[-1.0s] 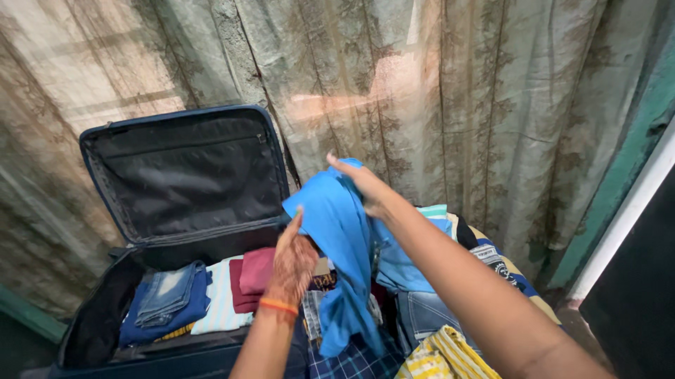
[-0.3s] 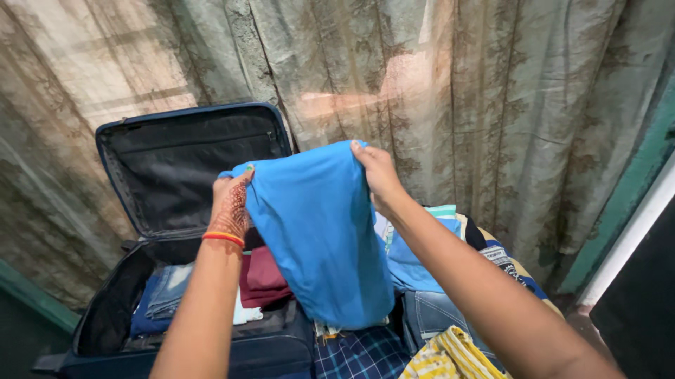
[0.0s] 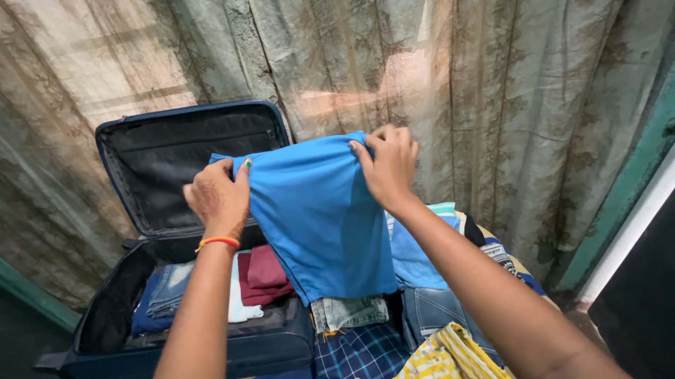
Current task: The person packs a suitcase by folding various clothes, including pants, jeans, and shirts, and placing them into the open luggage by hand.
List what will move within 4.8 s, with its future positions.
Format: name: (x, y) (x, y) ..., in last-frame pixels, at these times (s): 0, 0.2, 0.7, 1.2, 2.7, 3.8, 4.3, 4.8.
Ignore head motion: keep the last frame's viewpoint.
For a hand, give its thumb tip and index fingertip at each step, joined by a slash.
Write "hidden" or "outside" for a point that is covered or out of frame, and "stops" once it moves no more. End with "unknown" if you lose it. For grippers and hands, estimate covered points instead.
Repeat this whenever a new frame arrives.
bright blue garment: (322, 216) (321, 219) (311, 224) (314, 192) (335, 298) (361, 275) (411, 239) (409, 238)
left hand: (249, 164)/(236, 179) (250, 164)/(238, 167) (267, 187)/(241, 164) (293, 186)/(241, 136) (315, 285)/(281, 279) (325, 263)/(335, 260) (363, 201)/(383, 202) (364, 208)/(381, 211)
right hand: (355, 146)/(367, 151) (357, 148)/(363, 161) (329, 181)/(333, 143) (340, 159)/(347, 118) (357, 278)/(373, 282) (382, 225)/(367, 236) (432, 209)/(420, 209) (431, 209)/(427, 207)

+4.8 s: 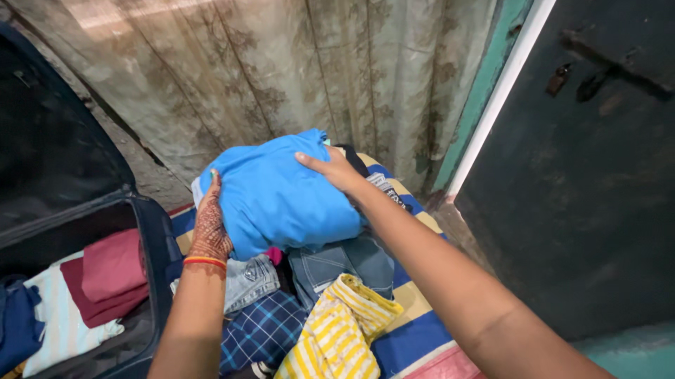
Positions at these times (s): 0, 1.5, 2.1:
bright blue garment: (281, 195) (48, 313) (115, 337)
left hand: (215, 171)/(242, 169) outside/(21, 297) (59, 335)/(78, 339)
right hand: (298, 156)/(296, 153) (55, 267)/(63, 275) (125, 300)/(134, 309)

